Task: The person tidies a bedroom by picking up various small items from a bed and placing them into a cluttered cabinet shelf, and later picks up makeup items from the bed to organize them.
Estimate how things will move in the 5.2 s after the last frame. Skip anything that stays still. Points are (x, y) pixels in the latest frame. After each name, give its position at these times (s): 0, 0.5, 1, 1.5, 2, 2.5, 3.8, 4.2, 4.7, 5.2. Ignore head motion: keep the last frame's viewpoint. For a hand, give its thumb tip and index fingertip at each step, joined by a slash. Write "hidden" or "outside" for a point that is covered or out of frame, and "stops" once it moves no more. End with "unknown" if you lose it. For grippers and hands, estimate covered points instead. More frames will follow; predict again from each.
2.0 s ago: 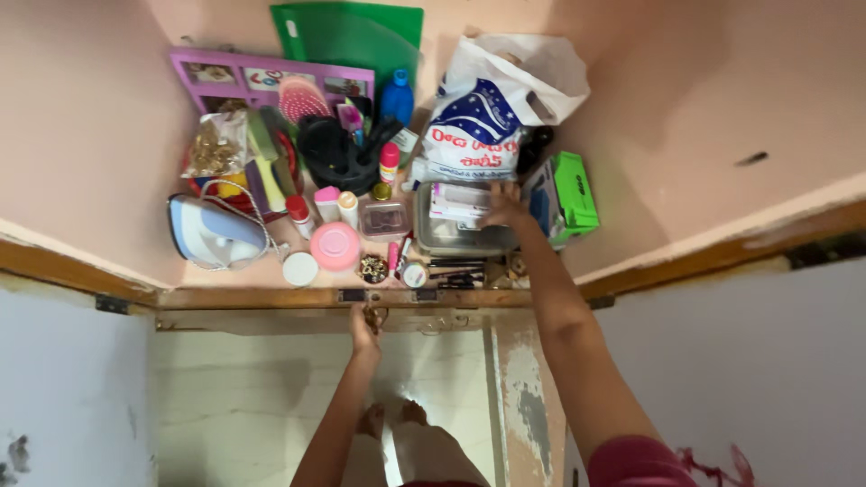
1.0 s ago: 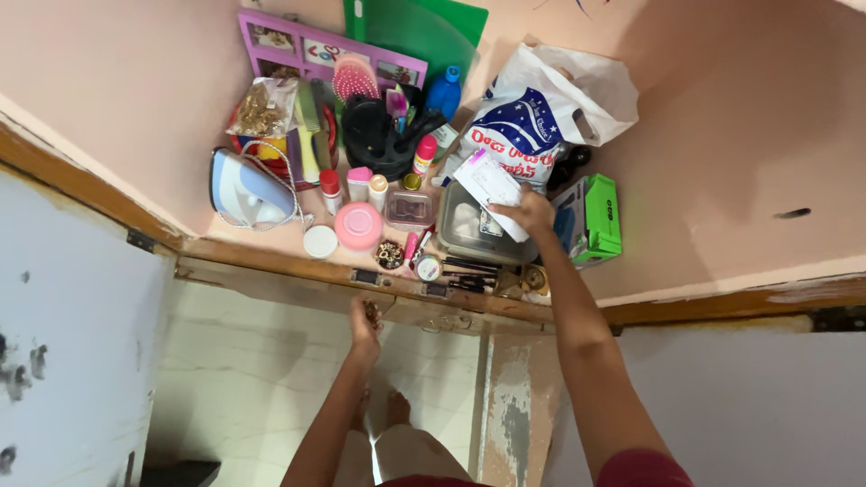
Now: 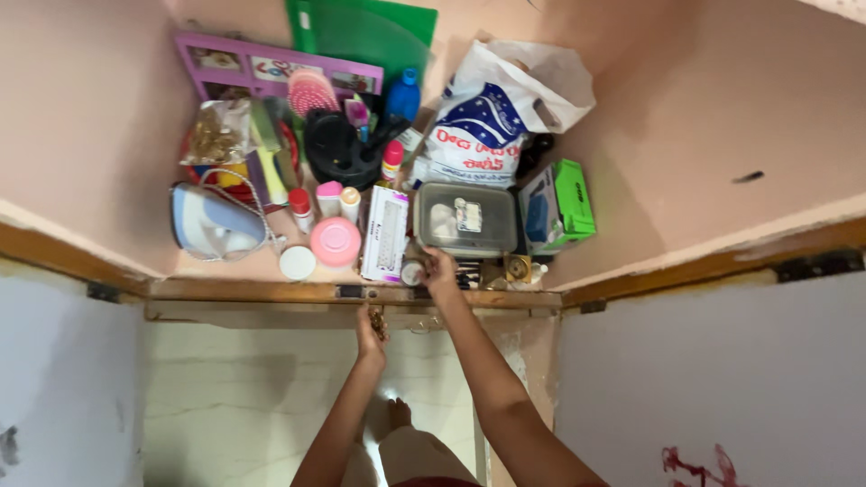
grey plastic container with stickered lid: (465, 219) (465, 219) (472, 213) (472, 216) (461, 218) (460, 217) (449, 219) (447, 219) (454, 215) (459, 218)
small gold jewelry: (377, 322) (408, 314) (402, 313) (392, 309) (414, 268) hidden hidden hidden hidden hidden
left hand: (365, 300)/(376, 309) (398, 293)/(407, 302) (392, 290)/(399, 301) (381, 287)/(388, 295) (409, 246)/(416, 256) (418, 234)/(421, 241) (407, 217)/(397, 226) (402, 217)/(396, 228) (400, 215)/(398, 220) (409, 226)/(403, 232)
right hand: (426, 240)/(431, 241) (469, 232)/(469, 245) (475, 220)/(467, 237) (469, 237)/(465, 255) (508, 184)/(515, 201) (514, 191)/(510, 210) (509, 200)/(507, 212) (505, 198)/(506, 211) (466, 245)/(486, 240) (458, 253)/(464, 252)

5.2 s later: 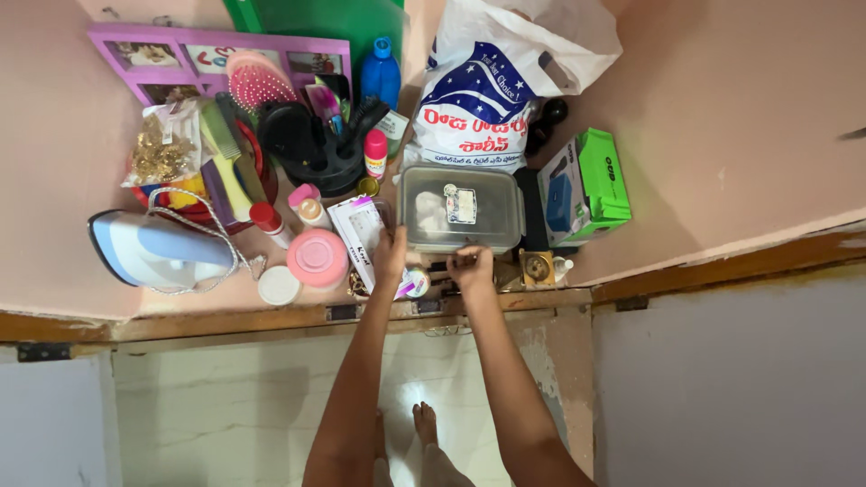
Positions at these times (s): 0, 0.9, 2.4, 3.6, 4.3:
white and purple flat box: (365, 245) (365, 245) (365, 245) (351, 247) (362, 265)
grey plastic container with stickered lid: (460, 208) (450, 209) (450, 214) (442, 216) (442, 216)
left hand: (402, 226)/(397, 232) (425, 242)/(407, 259) (414, 247)/(397, 233) (372, 267)/(372, 270) (429, 252)/(396, 244)
right hand: (464, 248)/(471, 247) (466, 243)/(467, 250) (474, 234)/(473, 251) (370, 245)/(381, 227) (361, 251)/(367, 226)

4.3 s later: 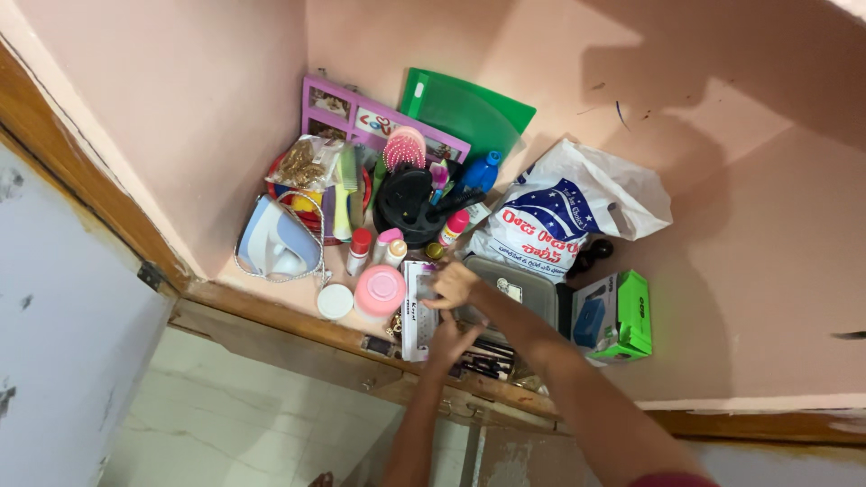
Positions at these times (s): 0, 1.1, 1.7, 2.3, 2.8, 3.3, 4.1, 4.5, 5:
grey plastic container with stickered lid: (514, 296) (502, 310) (503, 296) (499, 300) (499, 300) (495, 303) (503, 288) stops
small gold jewelry: hidden (464, 360) (463, 352) (461, 344) (470, 345) (461, 343) (446, 341) (455, 329) (461, 312)
left hand: (482, 322)/(450, 308) (457, 330)/(462, 340) (455, 303)/(448, 306) (445, 314)/(455, 320) (453, 319)/(453, 317) (444, 323)/(451, 327) (435, 314)/(442, 322) (438, 303)/(450, 312) (440, 291)/(460, 288)
right hand: (423, 300)/(434, 282) (488, 335)/(488, 337) (487, 323)/(486, 328) (493, 326)/(489, 333) (493, 332)/(488, 337) (491, 330)/(488, 335) (502, 304)/(500, 309) (517, 285)/(512, 295) (516, 291)/(514, 301)

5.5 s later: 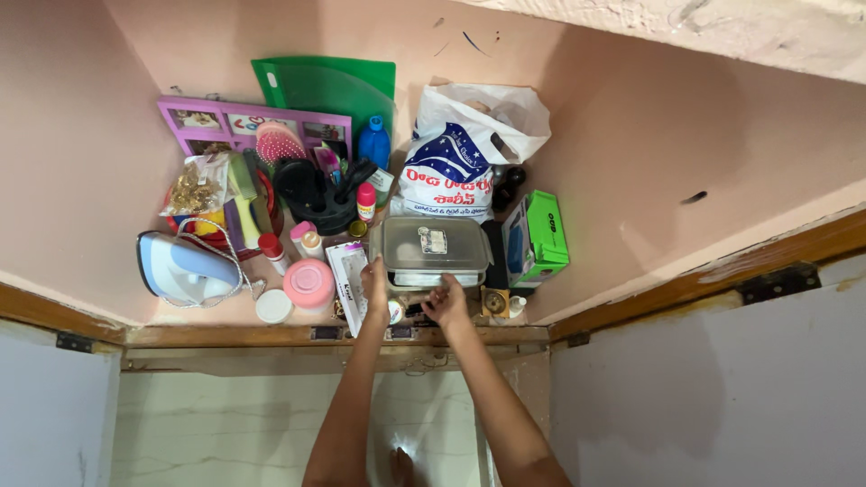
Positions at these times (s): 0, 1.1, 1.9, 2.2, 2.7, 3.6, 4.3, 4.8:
left hand: (378, 254)/(378, 258) (441, 302)/(399, 261) (411, 253)/(369, 238) (404, 251)/(362, 238) (410, 270)/(363, 236) (413, 255)/(373, 239) (427, 264)/(381, 234) (425, 266)/(375, 234)
right hand: (443, 272)/(442, 282) (440, 274)/(473, 233) (441, 246)/(472, 223) (435, 259)/(465, 230) (439, 265)/(467, 232) (444, 284)/(469, 234) (455, 300)/(471, 236) (445, 301)/(467, 245)

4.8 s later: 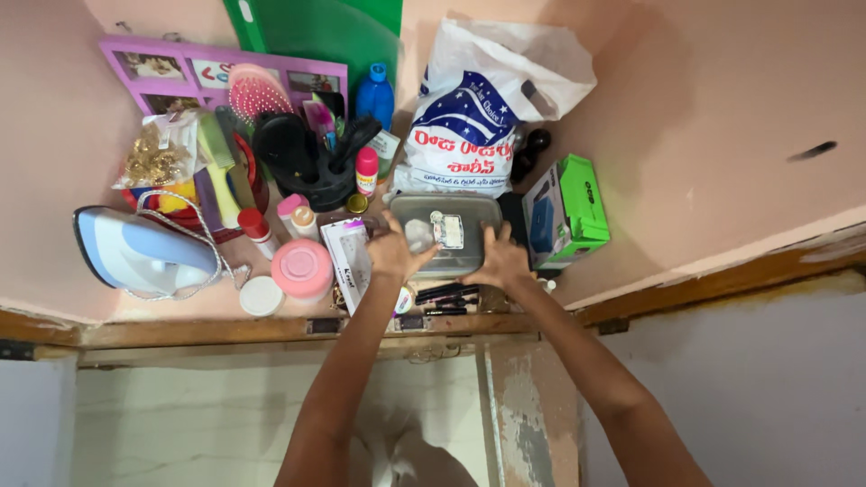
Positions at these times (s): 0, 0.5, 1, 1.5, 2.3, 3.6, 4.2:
white and purple flat box: (352, 265) (352, 265) (352, 265) (352, 265) (356, 274) (363, 353) (368, 358)
grey plastic container with stickered lid: (447, 234) (445, 235) (445, 234) (444, 233) (454, 256) stops
left hand: (441, 247)/(378, 207) (380, 210)/(375, 209) (354, 217)/(373, 201) (374, 208)/(388, 206) (367, 302)/(355, 293) (364, 402)/(327, 350) (362, 345)/(386, 331)
right hand: (464, 289)/(490, 221) (463, 237)/(492, 218) (490, 211)/(488, 231) (475, 229)/(483, 237) (368, 332)/(383, 287) (392, 376)/(379, 366) (388, 417)/(409, 359)

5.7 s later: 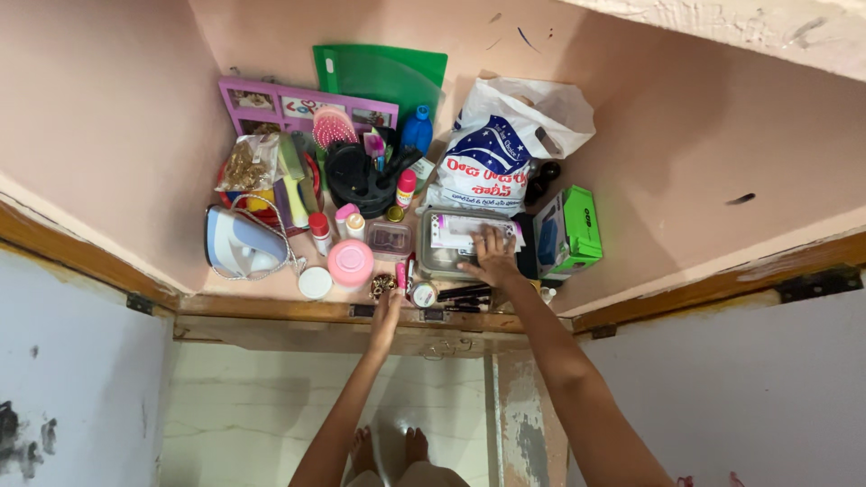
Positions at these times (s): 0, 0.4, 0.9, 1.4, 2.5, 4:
left hand: (397, 294)/(402, 289) (473, 332)/(455, 301) (387, 416)/(329, 352) outside outside outside
right hand: (458, 265)/(472, 229) (443, 295)/(443, 270) (381, 399)/(398, 338) outside outside outside

